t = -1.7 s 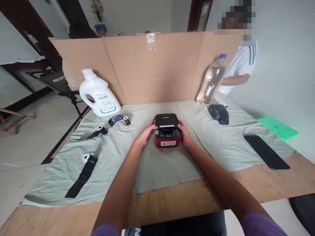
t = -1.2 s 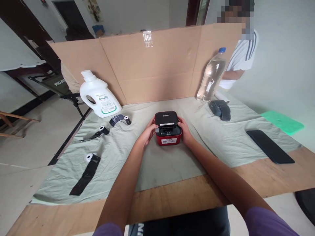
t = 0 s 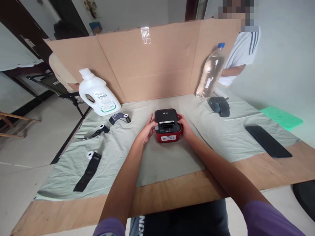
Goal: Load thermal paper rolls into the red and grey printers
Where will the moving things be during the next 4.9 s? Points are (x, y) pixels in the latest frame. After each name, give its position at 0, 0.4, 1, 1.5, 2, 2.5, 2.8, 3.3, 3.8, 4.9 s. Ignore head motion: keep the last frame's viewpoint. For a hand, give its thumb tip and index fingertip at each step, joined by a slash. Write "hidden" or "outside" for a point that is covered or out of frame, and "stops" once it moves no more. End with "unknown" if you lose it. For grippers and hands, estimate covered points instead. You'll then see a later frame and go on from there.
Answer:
red and black printer: (168, 126) (168, 126) (167, 126) (167, 126) (168, 127) (134, 110) (113, 111) (114, 114) stops
small grey printer: (219, 106) (219, 106) (219, 106) (219, 106) (219, 106) (219, 106) (219, 106) (219, 106) (217, 106) (165, 125)
black paper roll with curled tail: (121, 118) (121, 118) (124, 119) (119, 130) (116, 141) stops
left hand: (157, 125)/(153, 113) (144, 120)/(141, 108) (128, 120)/(126, 119) (121, 133)/(121, 125) (146, 129)/(145, 125) (122, 109)/(127, 108) (104, 110)/(106, 109) (102, 110)/(102, 107) (186, 154)/(189, 144) (193, 177)/(197, 172)
right hand: (177, 121)/(176, 115) (178, 122)/(176, 115) (178, 121)/(176, 115) (177, 121)/(176, 115) (180, 128)/(176, 119) (139, 118)/(139, 100) (115, 118)/(116, 101) (124, 122)/(126, 112) (217, 107)/(228, 102) (158, 132)/(171, 116)

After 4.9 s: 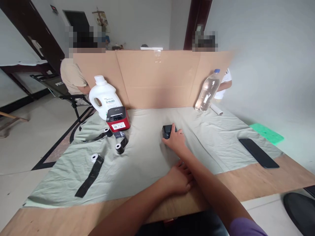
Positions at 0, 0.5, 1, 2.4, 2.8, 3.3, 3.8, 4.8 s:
left hand: (196, 182)/(200, 178) (162, 137)/(166, 135) (161, 139)/(164, 132) (167, 135)/(163, 131) (166, 136)/(163, 132) (165, 136)/(164, 132) (168, 138)/(165, 128) (168, 138)/(166, 129)
right hand: (162, 138)/(174, 124) (177, 122)/(175, 120) (180, 123)/(177, 120) (179, 124)/(176, 122) (172, 132)/(171, 129) (174, 129)/(173, 126) stops

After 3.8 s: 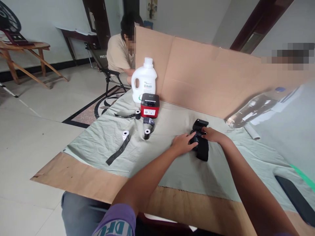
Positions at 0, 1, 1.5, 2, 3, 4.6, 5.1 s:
black paper roll with long tail: (122, 144) (122, 144) (122, 144) (122, 144) (122, 144) (184, 144) (199, 140)
black paper roll with wide tail: (202, 144) (202, 144) (198, 126) (141, 129) (142, 140) (132, 139) (132, 139)
left hand: (197, 143)/(195, 132) (198, 144)/(195, 133) (194, 141)/(194, 133) (196, 153)/(192, 140) (195, 151)/(191, 143) unknown
right hand: (203, 136)/(201, 133) (202, 135)/(201, 134) (205, 121)/(208, 119) (139, 124)/(142, 124) (132, 128)/(135, 126) (192, 135)/(185, 126) (199, 132)/(194, 129)

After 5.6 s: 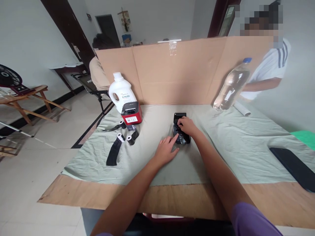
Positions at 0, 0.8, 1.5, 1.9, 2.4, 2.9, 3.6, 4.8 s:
small grey printer: (181, 130) (181, 131) (181, 132) (181, 133) (180, 133) (194, 123) (233, 116) (236, 118)
left hand: (178, 148)/(178, 134) (179, 142)/(182, 140) (179, 143)/(183, 141) (180, 143)/(182, 141) (179, 143)/(183, 141) (185, 152)/(188, 145) (185, 153)/(189, 146) unknown
right hand: (180, 125)/(178, 125) (184, 122)/(181, 120) (183, 130)/(182, 123) (184, 131)/(182, 124) (179, 131)/(182, 125) (189, 126)/(197, 117) (229, 117)/(237, 112) (133, 119)/(141, 106)

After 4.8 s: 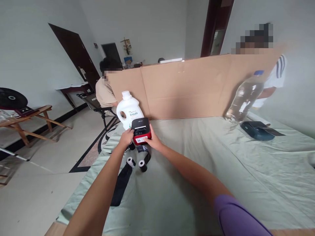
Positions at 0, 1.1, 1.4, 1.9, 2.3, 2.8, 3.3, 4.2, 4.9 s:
red and black printer: (141, 130) (205, 154) (206, 154) (206, 155) (206, 155) (206, 154) stops
black paper roll with curled tail: (144, 161) (144, 161) (144, 161) (144, 161) (144, 161) (144, 161) (144, 161) (144, 161) (141, 154)
right hand: (143, 138)/(151, 123) (213, 170)/(220, 148) (213, 171)/(221, 148) (213, 172)/(221, 148) (213, 172)/(218, 148) (227, 150)/(216, 143) (204, 147)/(201, 148) (157, 159)/(155, 156) (138, 161)/(136, 158)

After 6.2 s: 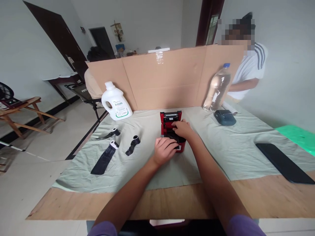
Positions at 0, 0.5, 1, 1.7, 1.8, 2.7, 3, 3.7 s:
black paper roll with curled tail: (173, 135) (172, 136) (174, 138) (175, 141) (174, 141) (174, 144) stops
left hand: (176, 147)/(179, 146) (176, 147)/(181, 146) (169, 141)/(175, 139) (169, 143)/(177, 140) (169, 143)/(176, 141) (162, 134)/(164, 134) stops
right hand: (174, 128)/(171, 126) (179, 113)/(177, 112) (181, 124)/(179, 123) (179, 121)/(177, 117) (179, 123)/(177, 117) (180, 131)/(175, 123) (180, 132)/(175, 123) (181, 129)/(177, 125)

